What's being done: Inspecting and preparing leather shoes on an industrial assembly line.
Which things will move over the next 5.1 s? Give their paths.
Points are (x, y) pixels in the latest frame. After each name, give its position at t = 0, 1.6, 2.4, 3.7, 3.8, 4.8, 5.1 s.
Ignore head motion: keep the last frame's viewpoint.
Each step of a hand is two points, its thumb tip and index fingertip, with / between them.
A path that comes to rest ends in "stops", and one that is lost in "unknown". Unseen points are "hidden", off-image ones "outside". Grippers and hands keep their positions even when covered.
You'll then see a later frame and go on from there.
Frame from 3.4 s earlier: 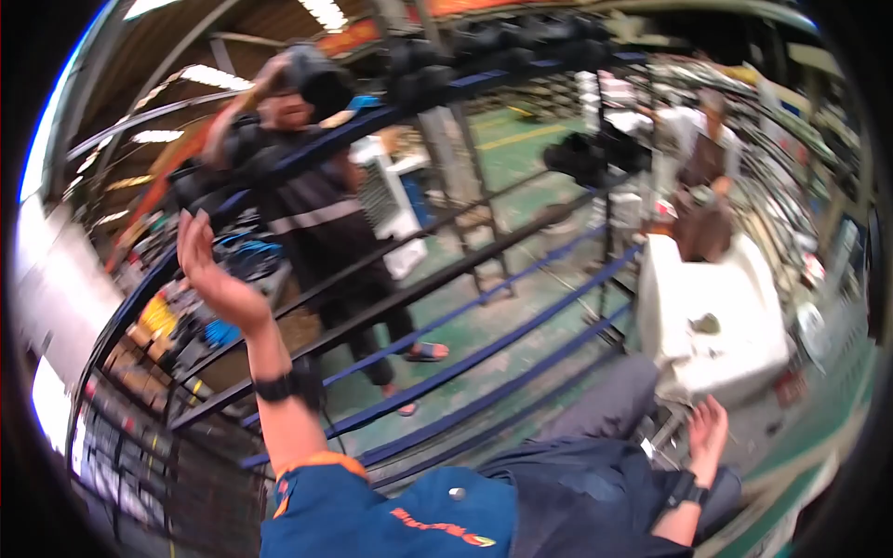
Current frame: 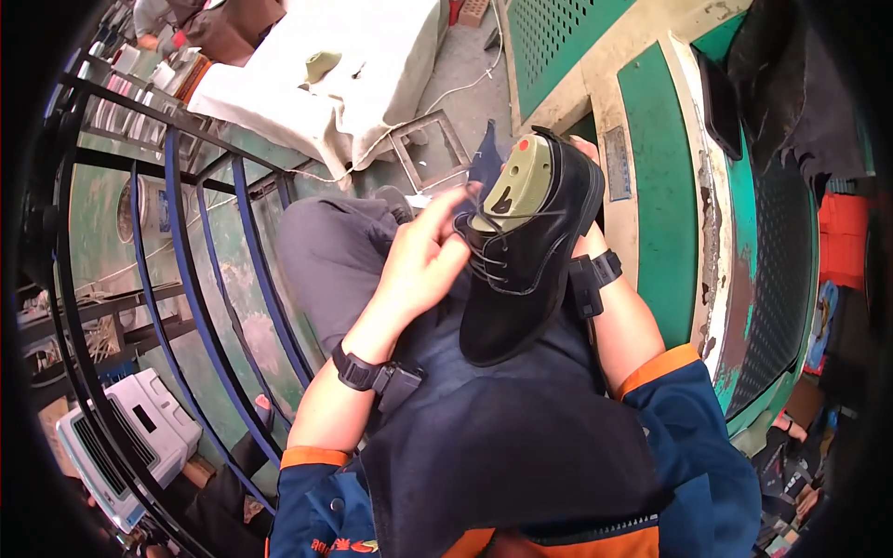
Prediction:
black leather shoe: (527, 258) (448, 245) (450, 273) (454, 242) (458, 238) (429, 278) (430, 292)
left hand: (455, 240)/(470, 196) (424, 158)/(447, 177) (442, 178)/(461, 177) (416, 197)/(445, 198) (420, 202)/(449, 204) (427, 283)/(466, 281) (375, 271)/(461, 267)
right hand: (576, 139)/(527, 142) (468, 155)/(443, 165) (453, 183)/(434, 190) (472, 119)/(440, 149) (473, 117)/(440, 147) (450, 133)/(417, 156) (438, 157)/(426, 161)

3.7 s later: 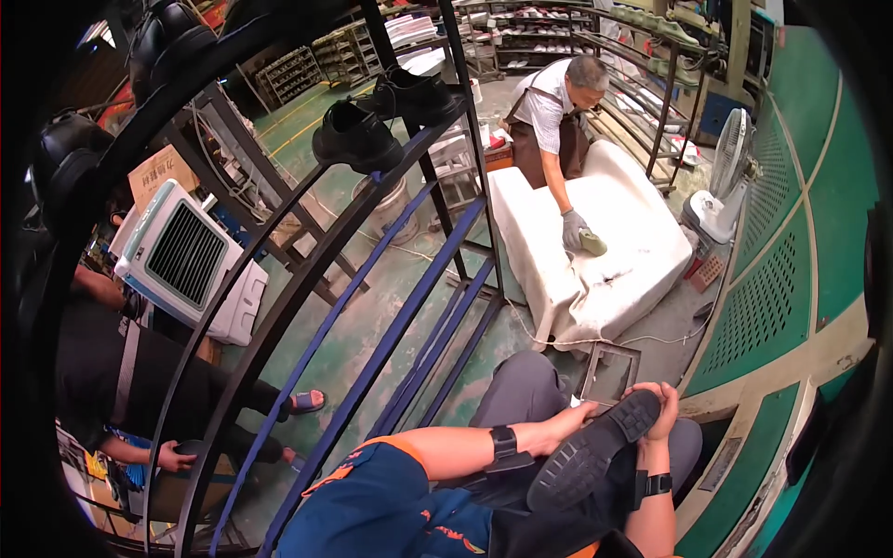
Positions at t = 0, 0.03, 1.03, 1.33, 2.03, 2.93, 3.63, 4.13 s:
black leather shoe: (593, 449) (597, 449) (571, 458) (560, 467) (520, 404) (585, 384) hidden hidden
green plastic shoe last: hidden hidden hidden hidden (609, 204) (571, 247) stops
left hand: (595, 405)/(609, 419) (594, 409)/(609, 424) (565, 460)/(585, 477) (562, 430)/(598, 466) (500, 459)/(531, 348) (573, 452)/(562, 445) unknown
right hand: (667, 382)/(636, 387) (668, 381)/(637, 386) (652, 384)/(625, 383) (628, 390)/(618, 386) (628, 323)/(599, 319) (612, 388)/(597, 370) (632, 353)/(609, 339) (640, 334)/(621, 329)

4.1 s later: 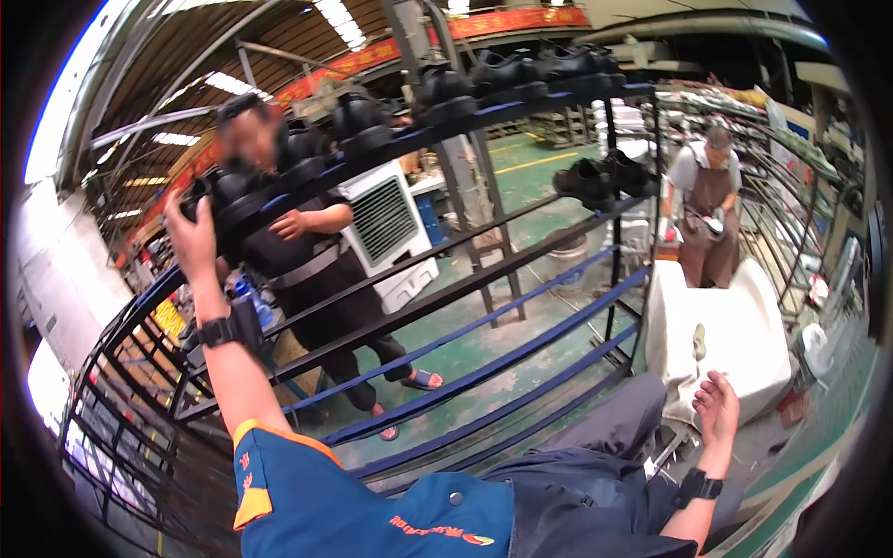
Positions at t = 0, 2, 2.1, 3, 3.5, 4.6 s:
black leather shoe: hidden hidden hidden (696, 487) (669, 510) (643, 493)
green plastic shoe last: hidden hidden hidden (747, 452) (714, 485) hidden
left hand: (201, 199)/(177, 195) (667, 416)/(670, 411) (667, 417)/(671, 412) (690, 475)/(721, 441) (671, 470)/(702, 462) (641, 467)/(645, 486)

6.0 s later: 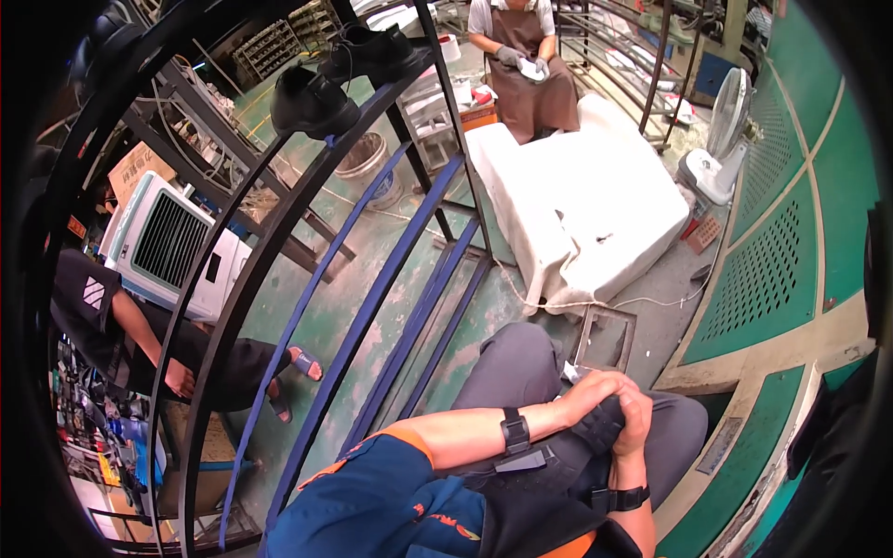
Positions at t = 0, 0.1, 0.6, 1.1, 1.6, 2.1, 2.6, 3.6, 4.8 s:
black leather shoe: (579, 439) (580, 441) (587, 430) (614, 407) (606, 413) (598, 440) (577, 427) (544, 366) (473, 383)
left hand: (618, 385)/(630, 390) (618, 387)/(630, 390) (618, 359)/(643, 360) (591, 385)/(615, 402) (573, 399)/(602, 413) (552, 444)/(597, 425) (543, 438)/(572, 402) (483, 428)/(503, 404) (469, 380)/(468, 375)
right hand: (625, 399)/(605, 389) (626, 402)/(606, 390) (667, 364)/(633, 367) (672, 368)/(652, 357) (673, 369)/(657, 355) (680, 374)/(669, 349) (636, 363)/(619, 360) (590, 376)/(564, 354) (599, 373)/(578, 370)

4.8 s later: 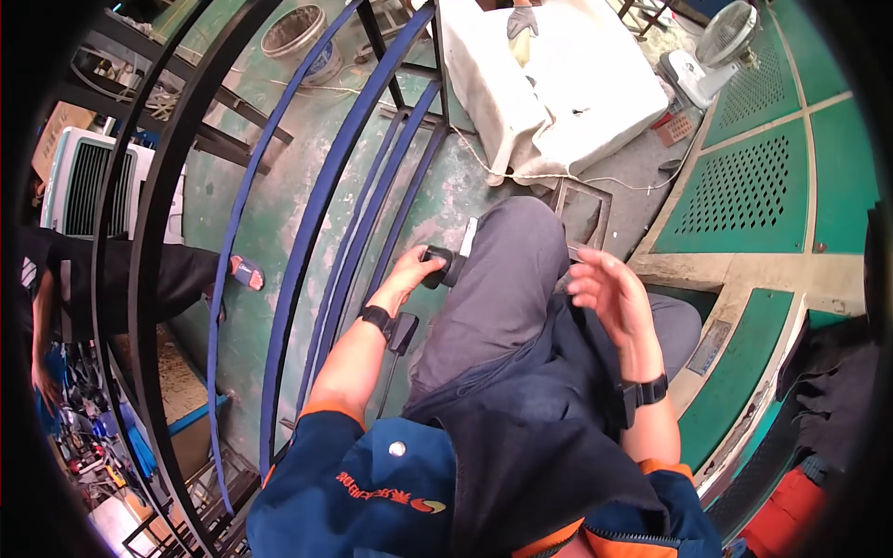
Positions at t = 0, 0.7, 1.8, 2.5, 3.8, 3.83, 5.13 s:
black leather shoe: (446, 265) (382, 206) stops
black leather shoe: hidden hidden hidden hidden (655, 364) (643, 361) (630, 352)
green plastic shoe last: hidden hidden hidden hidden (689, 282) (674, 283) (650, 287)
left hand: (443, 262)/(440, 256) (434, 250)/(427, 238) (544, 211)/(547, 196) (575, 224)/(579, 214) (653, 389)/(660, 305) (637, 383)/(641, 308) (594, 323)/(620, 292)
right hand: (609, 259)/(582, 254) (583, 251)/(563, 250) (821, 314)/(820, 309) (782, 353)/(788, 357) (752, 272)/(721, 252) (731, 267)/(700, 250) (698, 288)/(679, 279)

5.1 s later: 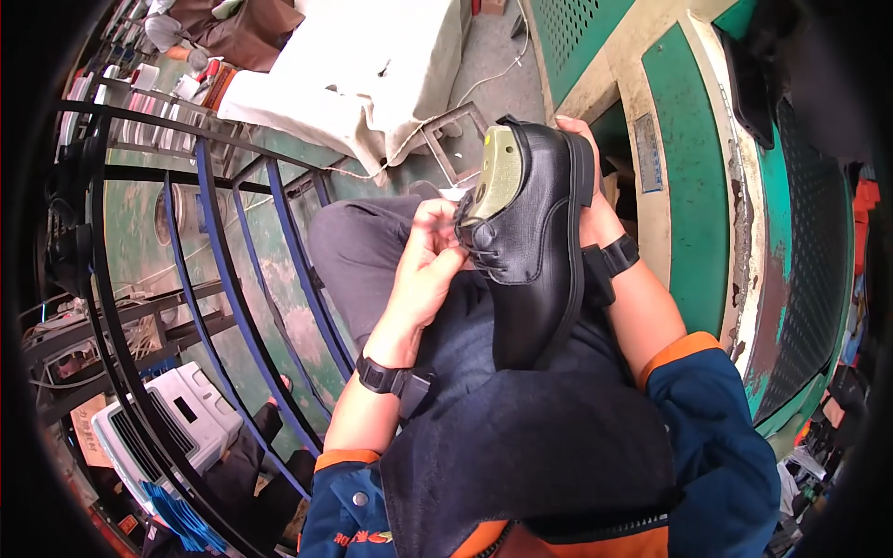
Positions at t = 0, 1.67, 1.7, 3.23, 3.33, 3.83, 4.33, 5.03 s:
black leather shoe: (533, 244) (471, 239) (474, 238) (478, 259) (479, 261) (496, 205) (475, 259) (373, 235)
green plastic shoe last: (495, 172) hidden hidden hidden hidden hidden hidden (529, 215)
left hand: (462, 254)/(461, 207) (447, 143)/(475, 149) (452, 142)/(479, 148) (467, 181)/(494, 180) (471, 187)/(500, 181) (464, 213)/(499, 208) (496, 265)/(529, 266) (334, 358)/(355, 218)
right hand: (564, 117)/(528, 132) (484, 158)/(456, 172) (485, 158)/(457, 172) (475, 200)/(461, 209) (479, 207)/(462, 210) (520, 102)/(480, 114) (483, 115)/(442, 137) (549, 186)/(493, 200)

